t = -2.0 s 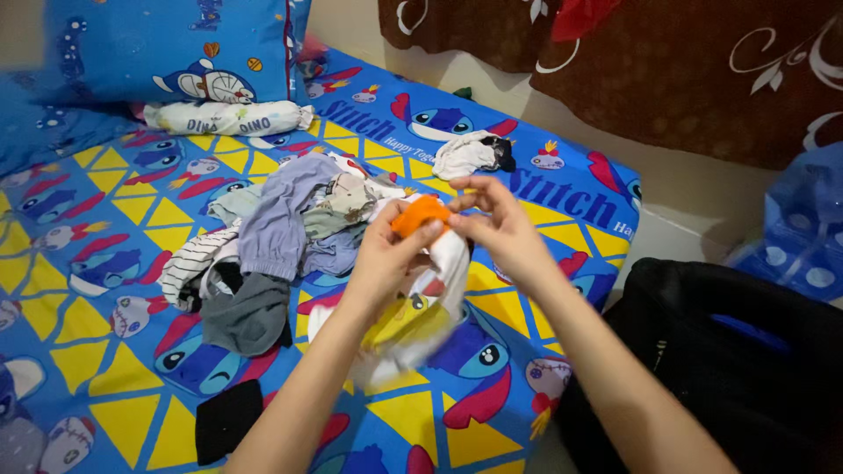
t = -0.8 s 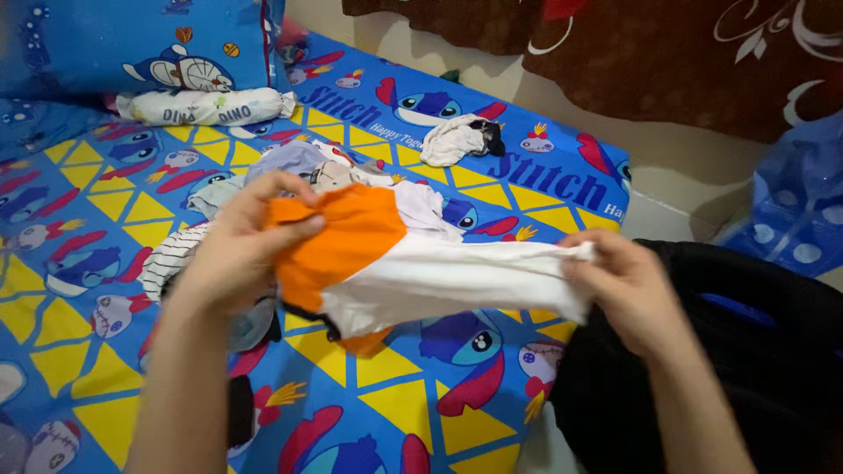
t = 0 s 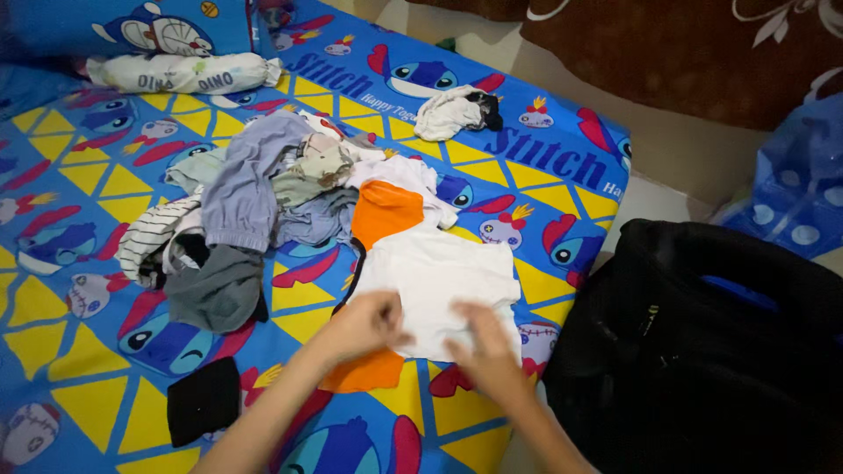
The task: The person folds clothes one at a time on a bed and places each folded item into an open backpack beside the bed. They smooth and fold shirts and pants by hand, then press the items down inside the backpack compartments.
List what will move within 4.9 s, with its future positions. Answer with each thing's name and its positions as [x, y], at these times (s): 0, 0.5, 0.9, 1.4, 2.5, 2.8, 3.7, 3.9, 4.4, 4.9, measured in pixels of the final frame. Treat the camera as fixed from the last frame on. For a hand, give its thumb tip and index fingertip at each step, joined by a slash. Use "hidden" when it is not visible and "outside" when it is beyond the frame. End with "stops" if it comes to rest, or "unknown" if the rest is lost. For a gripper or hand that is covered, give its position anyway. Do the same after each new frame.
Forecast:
white shirt with orange sleeves: [424, 287] [425, 292] [429, 287] [426, 295] [422, 307] [424, 309] [425, 309] [423, 326] stops
left hand: [410, 342]/[385, 324] [365, 389]/[365, 366] [358, 358]/[351, 343] [340, 287]/[347, 283] [399, 311]/[393, 275] [414, 329]/[391, 284] [360, 242]/[354, 238] [347, 294]/[343, 293] [361, 287]/[342, 287] [366, 289]/[358, 259]
right hand: [450, 346]/[456, 311] [485, 369]/[478, 334] [517, 355]/[512, 341] [507, 320]/[506, 307] [448, 306]/[461, 274] [446, 310]/[455, 280] [505, 273]/[503, 265] [520, 315]/[521, 306] [449, 318]/[457, 288] [497, 320]/[530, 299]

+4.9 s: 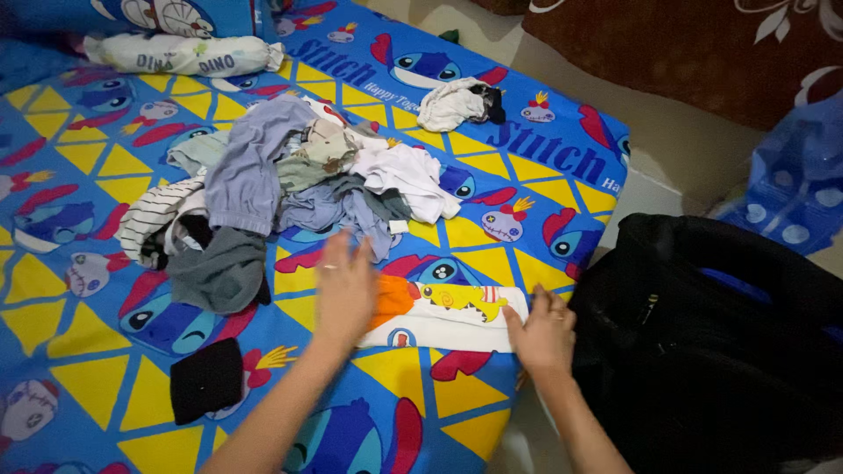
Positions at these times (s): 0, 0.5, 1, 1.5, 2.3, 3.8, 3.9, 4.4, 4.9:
white shirt with orange sleeves: [428, 317] [425, 315] [366, 305] [372, 309] [379, 314] [839, 215] [724, 293] [680, 286] [655, 345]
black backpack: [698, 342] [698, 342] [698, 342] [698, 342] [698, 342] [733, 396] [722, 394] [693, 380] [717, 386]
left hand: [373, 272]/[366, 241] [468, 359]/[446, 300] [339, 263]/[364, 285] [334, 301]/[325, 271] [402, 311]/[387, 272] [740, 390]/[747, 317] [719, 428]/[704, 378] [642, 473]/[631, 471] [670, 462]/[653, 455]
right hand: [504, 306]/[536, 286] [501, 300]/[506, 299] [357, 299]/[370, 292] [404, 290]/[412, 271] [392, 303]/[400, 298] outside/[816, 223] [772, 286]/[722, 280] [713, 280]/[691, 276] [669, 329]/[647, 330]

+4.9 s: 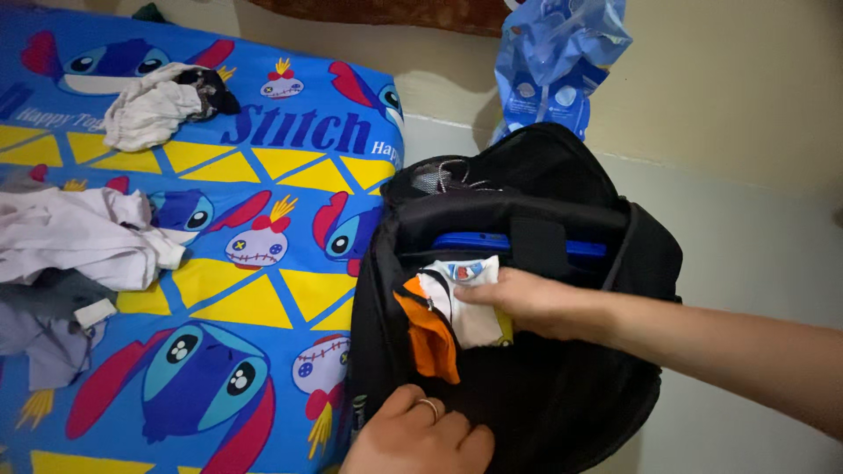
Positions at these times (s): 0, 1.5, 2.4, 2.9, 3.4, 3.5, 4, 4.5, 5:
black backpack: [516, 323] [514, 317] [519, 338] [493, 309] [495, 311] [496, 314] [527, 308] [455, 293] [455, 293]
left hand: [475, 452]/[461, 450] [502, 444]/[486, 447] [463, 323]/[454, 327] [518, 260]/[499, 260] [517, 263]/[493, 259] [524, 271]/[499, 260] [382, 228]/[380, 215] [127, 309]/[121, 293] [143, 321]/[121, 284]
right hand: [455, 291]/[444, 296] [452, 340]/[430, 335] [444, 353]/[427, 343] outside/[549, 461] [550, 473]/[540, 423] outside/[520, 416] [358, 449]/[341, 345] [148, 332]/[153, 278] [140, 308]/[149, 253]

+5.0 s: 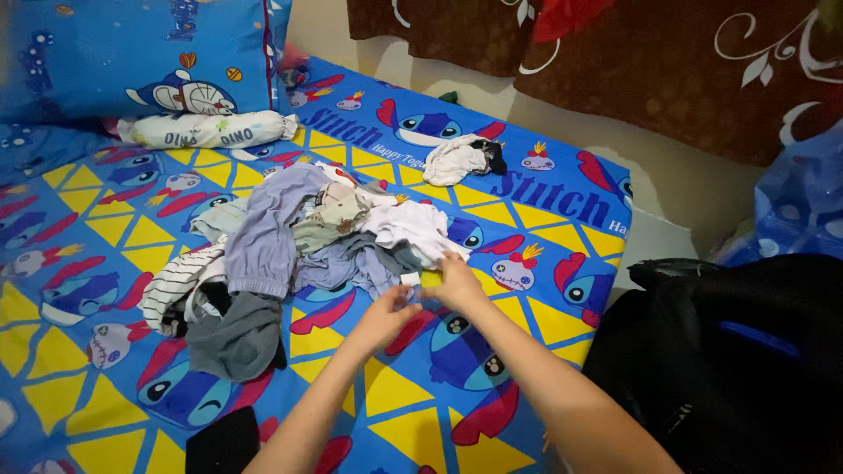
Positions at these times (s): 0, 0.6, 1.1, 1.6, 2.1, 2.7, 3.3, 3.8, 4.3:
white T-shirt: [414, 229] [462, 269] [445, 293] [448, 342] [499, 317] [438, 257] [432, 389] [439, 404] [442, 413]
left hand: [429, 306]/[414, 274] [423, 261]/[413, 247] [392, 226]/[374, 241] [483, 282]/[457, 288] [397, 326]/[398, 305] [319, 227]/[315, 208] [345, 394]/[331, 393] [337, 450]/[332, 418] [415, 335]/[396, 331]
right hand: [414, 296]/[427, 259] [558, 219]/[561, 212] [595, 223]/[606, 208] [514, 259]/[504, 229] [600, 241]/[601, 229] [582, 220]/[595, 215] [535, 400]/[539, 390] outside/[550, 469] [510, 331]/[520, 343]

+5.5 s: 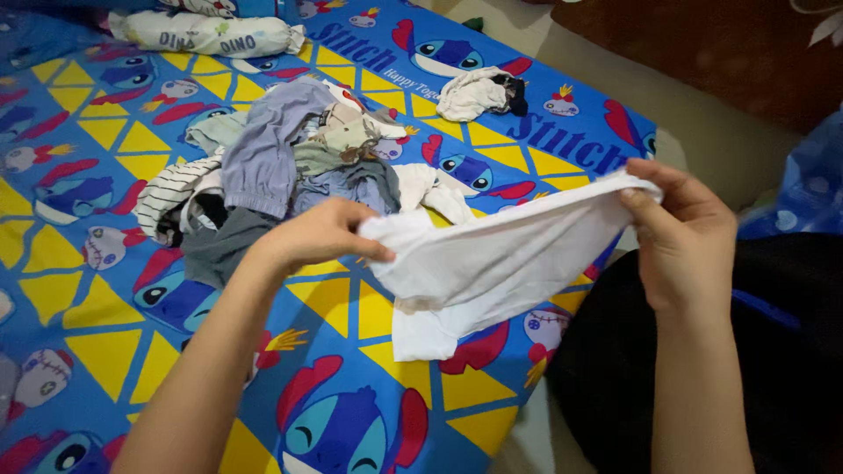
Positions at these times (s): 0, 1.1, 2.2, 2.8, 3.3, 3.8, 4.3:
white T-shirt: [481, 263] [454, 146] [436, 299] [428, 310] [429, 312] [436, 290] [429, 310]
left hand: [388, 261]/[386, 250] [282, 91]/[258, 38] [337, 307]/[344, 312] [337, 320]/[329, 309] [390, 243]/[366, 254] [359, 225]/[359, 224] [343, 269]/[334, 270]
right hand: [626, 195]/[634, 169] [682, 172]/[686, 168] [523, 315]/[539, 301] [520, 317]/[529, 301] [498, 259]/[511, 245] [526, 256]/[529, 249] [521, 298]/[527, 281]

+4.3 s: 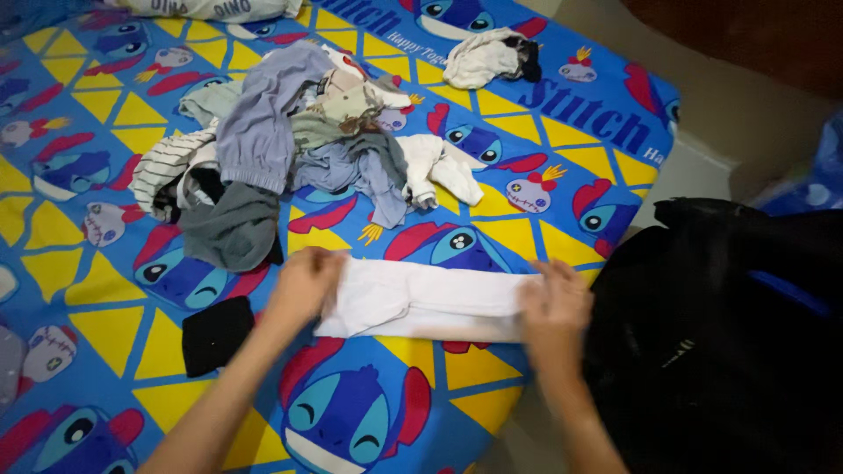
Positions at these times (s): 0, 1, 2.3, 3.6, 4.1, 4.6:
white T-shirt: [428, 300] [424, 316] [381, 278] [602, 215] [768, 277] [600, 318]
black backpack: [718, 336] [718, 336] [718, 336] [718, 336] [714, 343] [685, 341]
left hand: [336, 256]/[328, 256] [482, 331]/[461, 269] [403, 292]/[404, 249] [584, 167]/[620, 179] [695, 376]/[713, 320] [654, 404]/[650, 383]
right hand: [529, 289]/[536, 270] [512, 314]/[541, 302] [416, 263]/[427, 260] [679, 209]/[666, 175] [793, 259]/[753, 247] [587, 295]/[574, 280]

